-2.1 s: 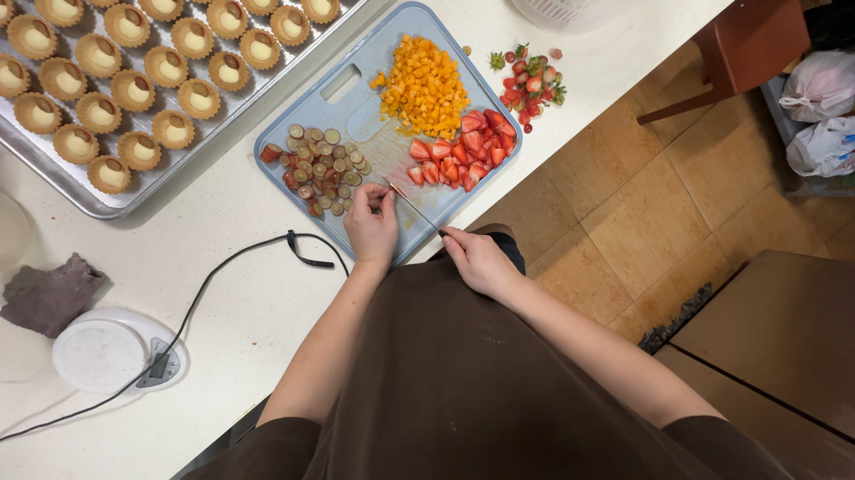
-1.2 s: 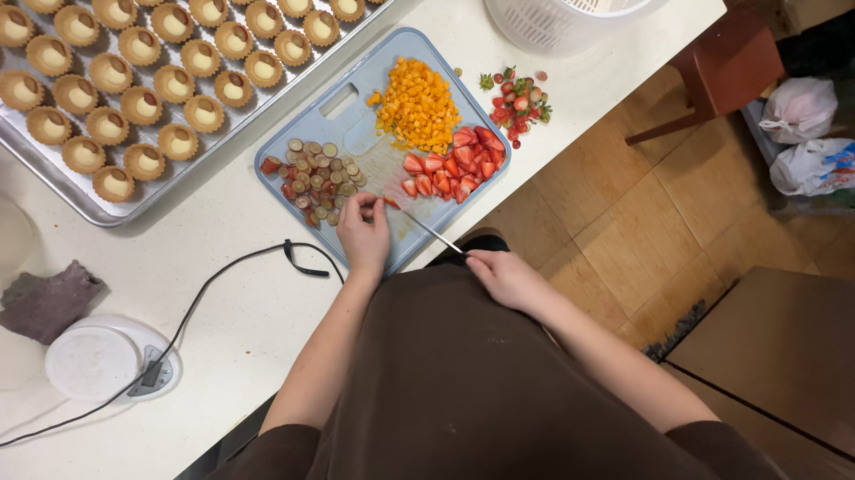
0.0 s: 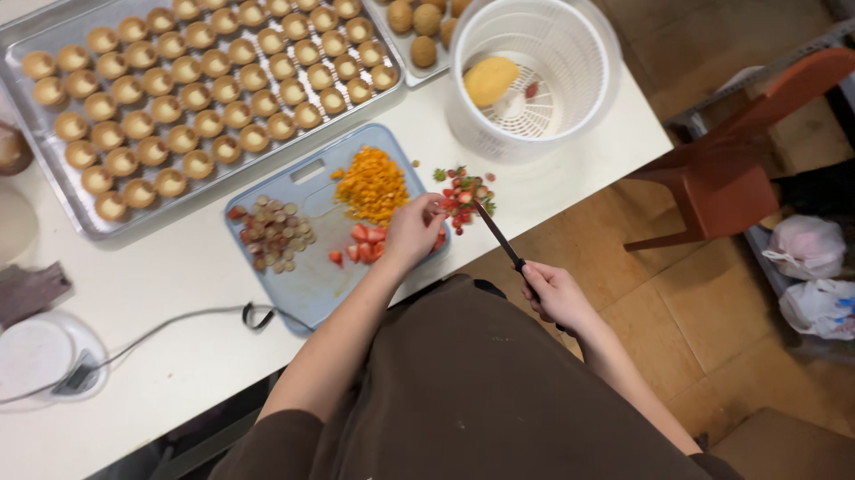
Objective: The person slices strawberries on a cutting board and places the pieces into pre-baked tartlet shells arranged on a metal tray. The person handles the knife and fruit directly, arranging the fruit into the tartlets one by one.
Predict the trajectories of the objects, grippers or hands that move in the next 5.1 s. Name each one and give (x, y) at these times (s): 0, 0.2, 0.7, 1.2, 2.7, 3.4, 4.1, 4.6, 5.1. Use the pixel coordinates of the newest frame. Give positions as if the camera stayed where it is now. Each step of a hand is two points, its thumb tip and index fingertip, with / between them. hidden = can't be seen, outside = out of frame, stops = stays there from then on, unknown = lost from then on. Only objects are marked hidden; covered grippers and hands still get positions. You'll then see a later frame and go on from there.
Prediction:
black-handled kitchen knife: (509, 249) (530, 243) (510, 239) (469, 228) (429, 193) (413, 185) (373, 202) (360, 207) (430, 223)
cut strawberry piece: (335, 257) (335, 257) (335, 257) (324, 256) hidden (386, 239) (219, 219) outside (10, 40)
left hand: (440, 215)/(441, 202) (469, 198)/(471, 188) (406, 203)/(402, 192) (333, 264)/(325, 251) (388, 256)/(390, 253) (392, 250)/(389, 233) (233, 227)/(235, 217) outside (14, 49)/(18, 42)
right hand: (526, 269)/(511, 269) (545, 262)/(538, 280) (529, 250)/(518, 261) (491, 240)/(480, 251) (434, 228)/(434, 229) (415, 237)/(419, 226) (370, 239)/(374, 231) (347, 236)/(354, 235) (418, 258)/(423, 252)

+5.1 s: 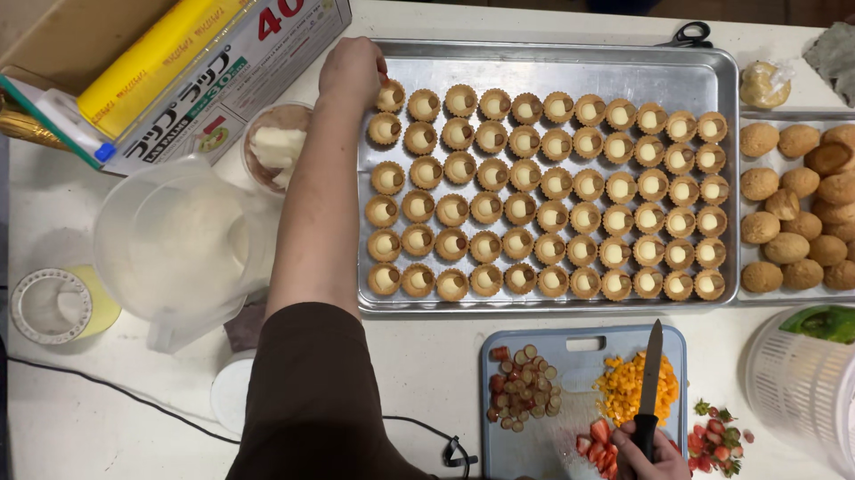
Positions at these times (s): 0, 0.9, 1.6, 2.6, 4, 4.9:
black-handled kitchen knife: (648, 407) (634, 406) (632, 415) outside outside outside
cut strawberry piece: (383, 79) (385, 91) hidden (410, 89) stops
whole red strawberry: hidden hidden hidden hidden outside (728, 426)
leafy green strawberry top: hidden hidden hidden hidden outside (739, 429)
left hand: (375, 80)/(381, 74) (381, 89)/(383, 82) (386, 30)/(378, 9) (540, 437)/(533, 418) outside outside
right hand: (618, 436)/(623, 430) (609, 434)/(613, 426) (600, 440)/(606, 431) outside outside outside

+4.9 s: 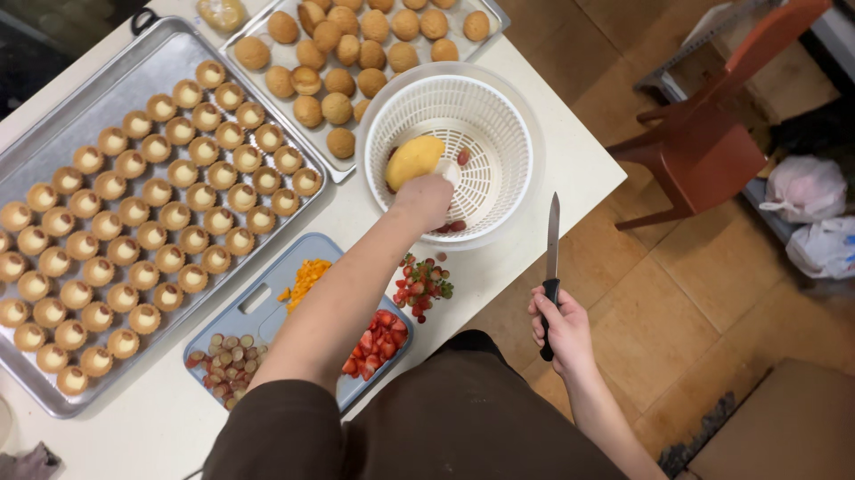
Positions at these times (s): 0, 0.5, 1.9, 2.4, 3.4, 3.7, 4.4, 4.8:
black-handled kitchen knife: (552, 275) (387, 335) (315, 415) (314, 414) (343, 425) (340, 411) (457, 331) (475, 323)
whole red strawberry: (297, 325) (245, 374) (267, 398) (266, 398) (264, 394) (268, 397) (384, 347) (377, 329)
leafy green strawberry top: (308, 321) (255, 365) (273, 389) (273, 390) (313, 386) (306, 368) (411, 289) hidden
left hand: (437, 213)/(441, 207) (252, 378)/(237, 370) (265, 409)/(255, 405) (264, 410)/(255, 405) (264, 403)/(253, 400) (272, 405)/(257, 397) (384, 357)/(385, 313) (410, 321)/(424, 273)
right hand: (540, 295)/(535, 295) (397, 366)/(394, 364) (329, 434)/(342, 448) (328, 436)/(339, 449) (356, 449)/(370, 448) (356, 442)/(368, 421) (466, 358)/(479, 343) (487, 348)/(497, 337)

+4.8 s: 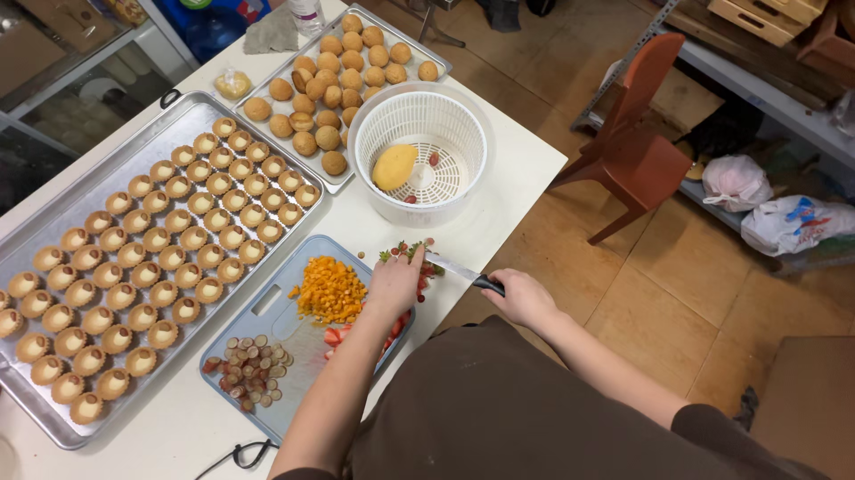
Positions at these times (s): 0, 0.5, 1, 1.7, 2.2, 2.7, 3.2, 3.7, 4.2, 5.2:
black-handled kitchen knife: (470, 275) (463, 283) (359, 344) (328, 387) (319, 386) (322, 385) (349, 373) (371, 347) (447, 327) (314, 383)
whole red strawberry: (385, 292) (374, 271) (294, 370) (276, 370) (274, 368) (274, 364) (277, 360) hidden hidden (269, 369)
left hand: (413, 291)/(419, 245) (376, 277)/(373, 267) (297, 376)/(292, 368) (280, 375)/(272, 370) (277, 373)/(269, 368) (277, 370)/(269, 366) (281, 365)/(273, 360) (308, 334)/(309, 326) (378, 264)/(380, 238) (271, 375)/(265, 368)
right hand: (485, 292)/(491, 286) (478, 302)/(482, 299) (381, 354)/(393, 371) (342, 399)/(351, 398) (331, 398)/(344, 401) (331, 399)/(345, 401) (362, 389)/(376, 391) (386, 364)/(399, 355) (453, 342)/(465, 342) (332, 402)/(325, 384)

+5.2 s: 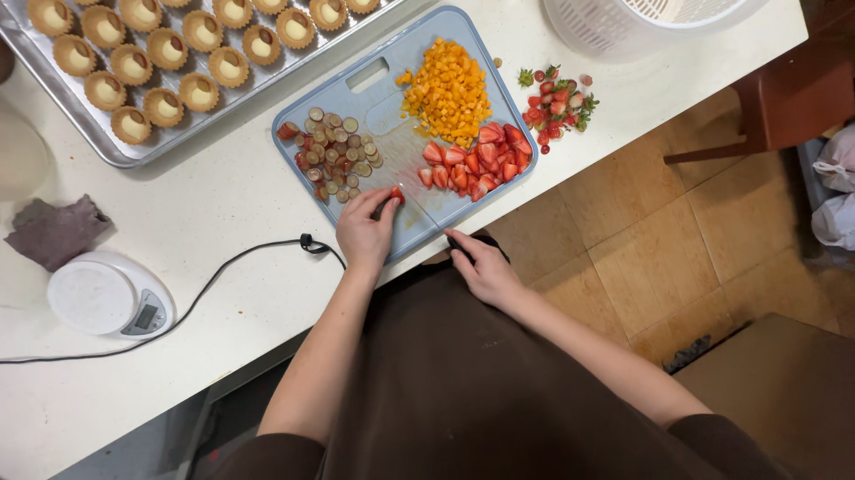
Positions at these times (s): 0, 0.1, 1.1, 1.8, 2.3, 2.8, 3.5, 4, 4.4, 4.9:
black-handled kitchen knife: (438, 227) (433, 231) (432, 231) (428, 226) (447, 231) (439, 226) (436, 230) (430, 227) (421, 222) (446, 228)

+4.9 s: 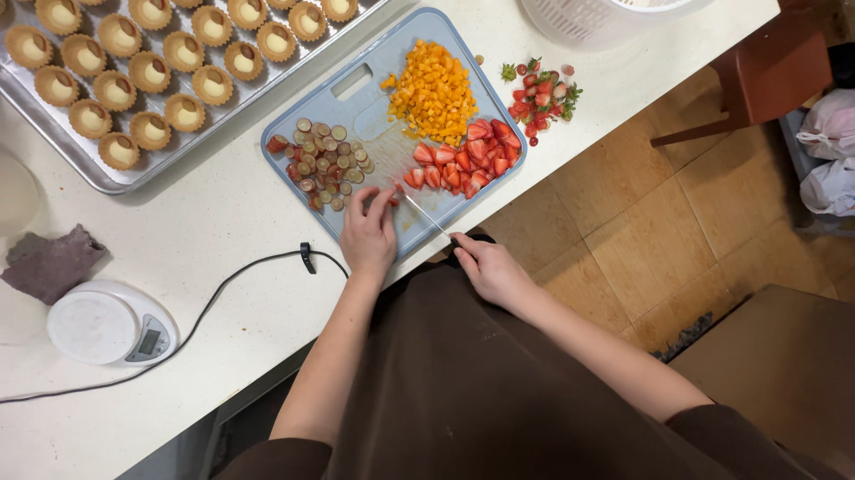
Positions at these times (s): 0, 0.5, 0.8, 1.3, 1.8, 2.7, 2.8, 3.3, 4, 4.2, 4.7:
black-handled kitchen knife: (440, 227) (449, 221) (431, 229) (442, 221) (443, 221) (424, 231) (425, 230) (423, 229) (418, 225) (414, 222) (446, 236)
left hand: (387, 208)/(391, 189) (387, 203)/(380, 198) (384, 200)/(379, 198) (381, 204)/(385, 183) (381, 206)/(383, 185) (380, 198)/(375, 197) stops
right hand: (457, 253)/(451, 235) (461, 242)/(458, 226) (449, 251)/(442, 231) (460, 244)/(455, 227) (457, 245)/(454, 224) (439, 253)/(431, 232) (439, 253)/(431, 233) (437, 250)/(430, 230) (434, 249)/(428, 227) (431, 245)/(425, 228) (464, 261)/(460, 241)

